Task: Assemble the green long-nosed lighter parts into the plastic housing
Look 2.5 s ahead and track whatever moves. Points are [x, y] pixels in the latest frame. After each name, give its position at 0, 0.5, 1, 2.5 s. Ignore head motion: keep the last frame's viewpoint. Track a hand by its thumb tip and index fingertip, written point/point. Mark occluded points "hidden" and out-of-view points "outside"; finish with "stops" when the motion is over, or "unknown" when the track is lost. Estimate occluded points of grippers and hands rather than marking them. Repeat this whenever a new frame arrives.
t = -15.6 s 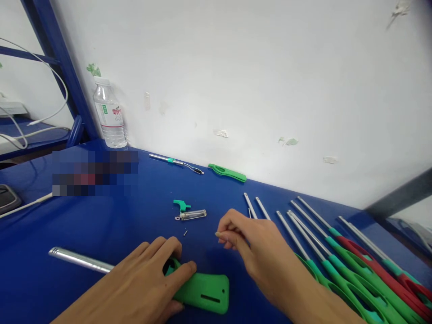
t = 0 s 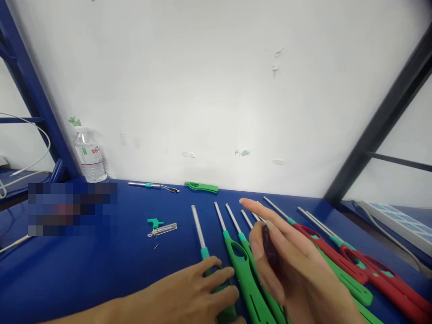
small screwdriver: [269, 243] [255, 248] [201, 259] [230, 225]
green housing half with inner ribs: [202, 189] [202, 189] [203, 187] [177, 296]
green housing cover half: [202, 185] [202, 185] [203, 185] [192, 243]
right hand: [260, 214]/[238, 203] [224, 246]/[224, 237] outside/[157, 323] [208, 248]/[202, 249]

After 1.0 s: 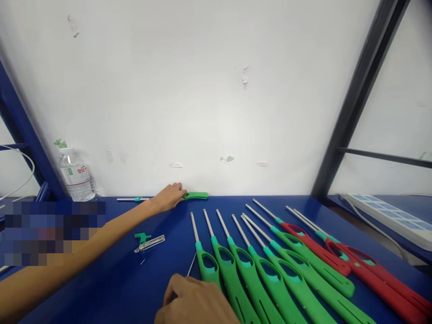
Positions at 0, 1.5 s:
small screwdriver: [190, 270] [215, 232]
green housing half with inner ribs: [193, 196] [161, 312]
green housing cover half: [193, 193] [171, 253]
left hand: [187, 204]/[188, 194] [154, 235]/[152, 232]
right hand: outside [193, 258]/[189, 260]

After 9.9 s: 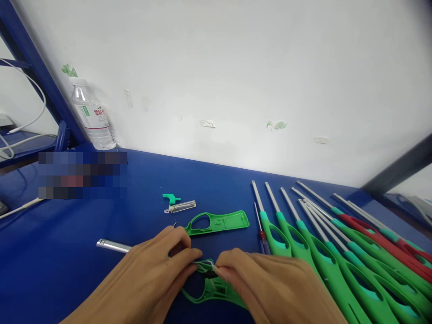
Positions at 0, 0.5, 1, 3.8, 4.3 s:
metal nozzle tube with wires: [155, 257] [154, 258] [154, 258] [160, 271] [161, 271]
left hand: [191, 250]/[199, 267] [187, 246]/[197, 271] [185, 251]/[194, 275] unknown

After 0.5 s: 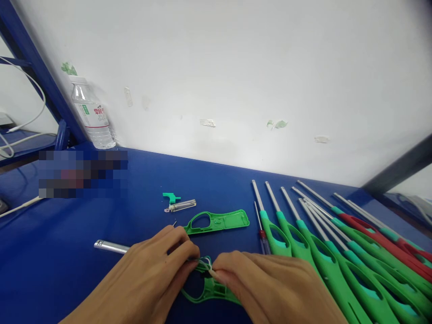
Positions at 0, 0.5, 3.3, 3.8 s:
metal nozzle tube with wires: [154, 257] [154, 257] [159, 270] [161, 270]

